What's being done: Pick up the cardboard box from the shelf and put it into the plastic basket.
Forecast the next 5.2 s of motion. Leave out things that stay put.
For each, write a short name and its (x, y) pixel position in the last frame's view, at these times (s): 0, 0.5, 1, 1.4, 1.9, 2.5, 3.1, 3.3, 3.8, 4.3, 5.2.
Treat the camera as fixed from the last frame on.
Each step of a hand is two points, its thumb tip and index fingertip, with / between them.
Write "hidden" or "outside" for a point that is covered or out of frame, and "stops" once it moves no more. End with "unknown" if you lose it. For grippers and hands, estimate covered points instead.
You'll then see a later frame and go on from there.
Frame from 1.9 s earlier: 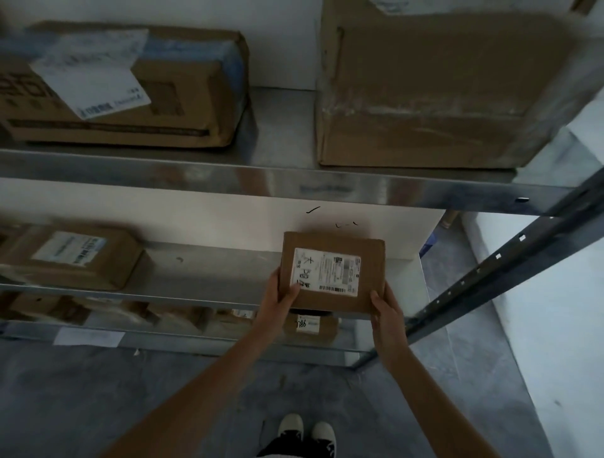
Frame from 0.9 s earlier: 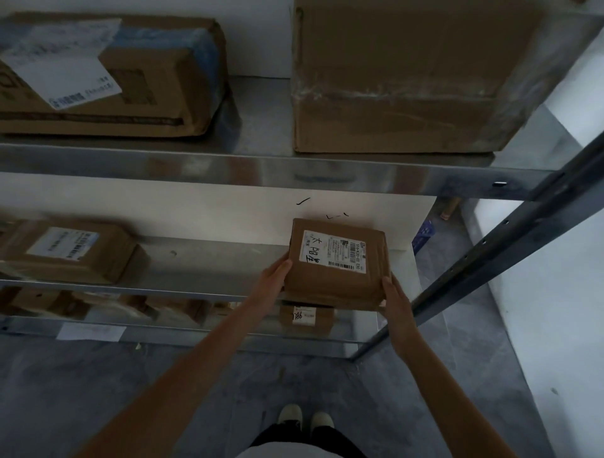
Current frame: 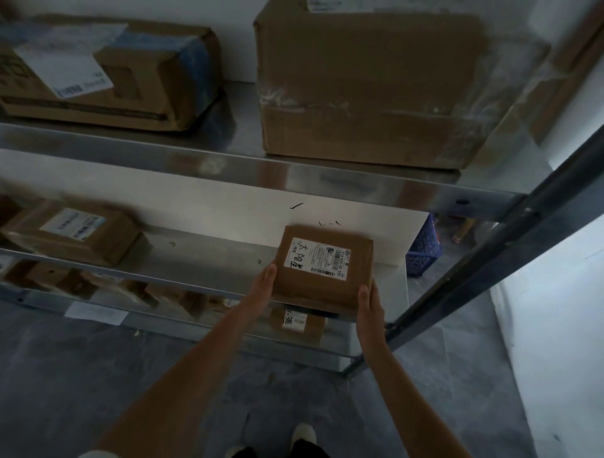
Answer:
left hand: (277, 262)/(288, 262) (266, 264)/(256, 253) (75, 266)/(63, 235) outside outside outside outside outside outside outside outside
right hand: (362, 286)/(361, 274) (368, 276)/(386, 265) (129, 247)/(127, 217) outside outside outside outside outside outside outside outside

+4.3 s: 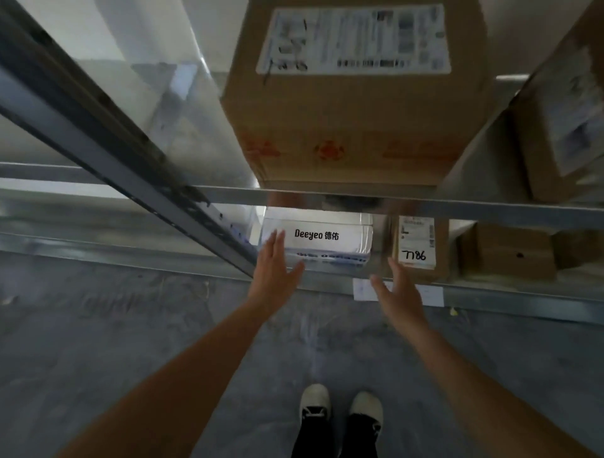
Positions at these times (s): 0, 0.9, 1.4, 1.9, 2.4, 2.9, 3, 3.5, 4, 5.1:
white Deeyeo box: (316, 237) (333, 249) (337, 308) outside outside outside outside hidden hidden hidden
left hand: (302, 259)/(281, 228) (278, 239)/(278, 237) (231, 279)/(251, 277) (61, 350)/(137, 409) (14, 412)/(113, 312) (394, 360)/(388, 262) (577, 374)/(514, 268) unknown
right hand: (371, 273)/(389, 254) (382, 236)/(385, 249) (441, 267)/(427, 275) (540, 426)/(478, 437) outside/(524, 415) outside unknown

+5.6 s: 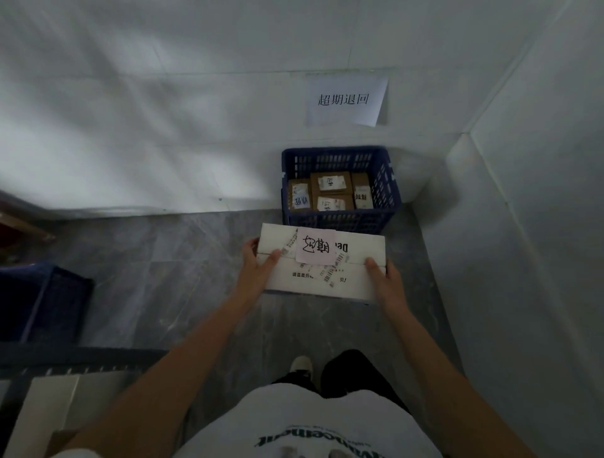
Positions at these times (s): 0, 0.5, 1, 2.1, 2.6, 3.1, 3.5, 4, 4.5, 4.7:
white Deeyeo box: (322, 263) (334, 181) (323, 173) (313, 142) hidden hidden hidden hidden hidden hidden
left hand: (277, 249)/(259, 238) (299, 170)/(300, 168) (297, 167)/(296, 165) (296, 136)/(282, 127) (144, 90)/(97, 64) outside unknown
right hand: (366, 259)/(367, 254) (368, 177)/(366, 177) (348, 170)/(345, 173) (317, 137)/(320, 131) (147, 77)/(133, 50) outside unknown

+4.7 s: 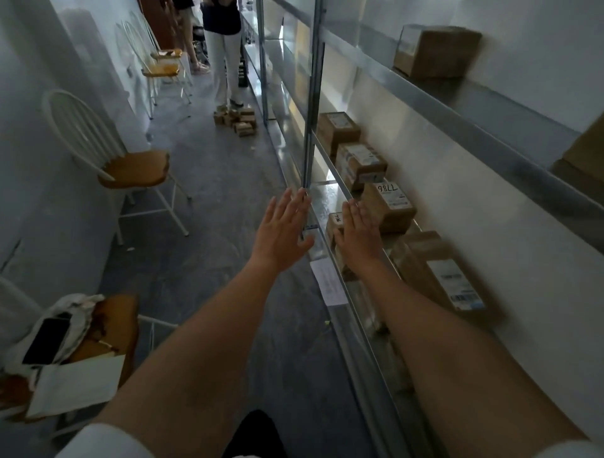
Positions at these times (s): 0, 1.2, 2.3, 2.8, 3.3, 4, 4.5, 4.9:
small cardboard box marked 7786: (336, 228) (336, 228) (349, 228) (340, 226) (331, 219) (333, 211) stops
small cardboard box with pink note: (353, 256) (353, 256) (353, 256) (353, 256) (353, 256) (353, 256) (352, 255) (339, 246)
left hand: (312, 233)/(306, 193) (300, 181)/(305, 169) (335, 216)/(339, 218) (317, 215)/(325, 209) (309, 214)/(314, 215) (324, 203)/(329, 199) (336, 240)/(342, 244) (337, 227)/(340, 230)
right hand: (335, 227)/(347, 202) (321, 194)/(335, 197) (343, 229)/(346, 235) (325, 230)/(334, 232) (318, 212)/(327, 213) (333, 225)/(342, 227) (347, 257)/(347, 264) (351, 251)/(347, 250)

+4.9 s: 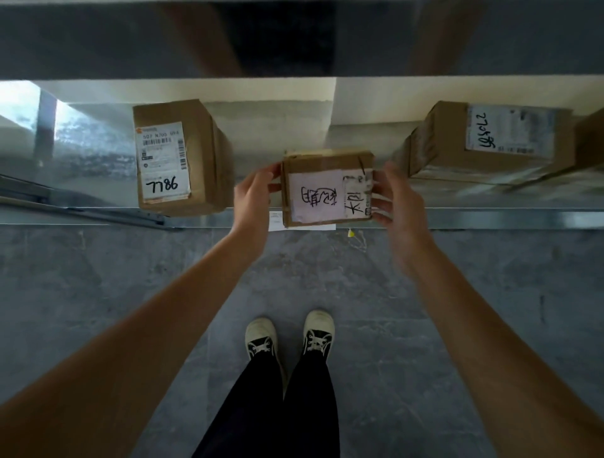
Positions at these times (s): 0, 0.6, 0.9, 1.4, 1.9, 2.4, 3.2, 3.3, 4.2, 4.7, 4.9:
small cardboard box with pink note: (327, 189) (315, 198) (301, 184) (301, 210) (299, 222) (288, 308) hidden hidden hidden hidden hidden
left hand: (274, 171)/(289, 168) (279, 179)/(268, 189) (281, 198)/(290, 209) (238, 181)/(237, 184) (228, 214)/(259, 208) (103, 276)/(201, 224) unknown
right hand: (383, 166)/(364, 176) (347, 188)/(341, 169) (333, 168)/(371, 163) (312, 205)/(356, 194) (363, 195)/(322, 200) (506, 316)/(340, 281) unknown

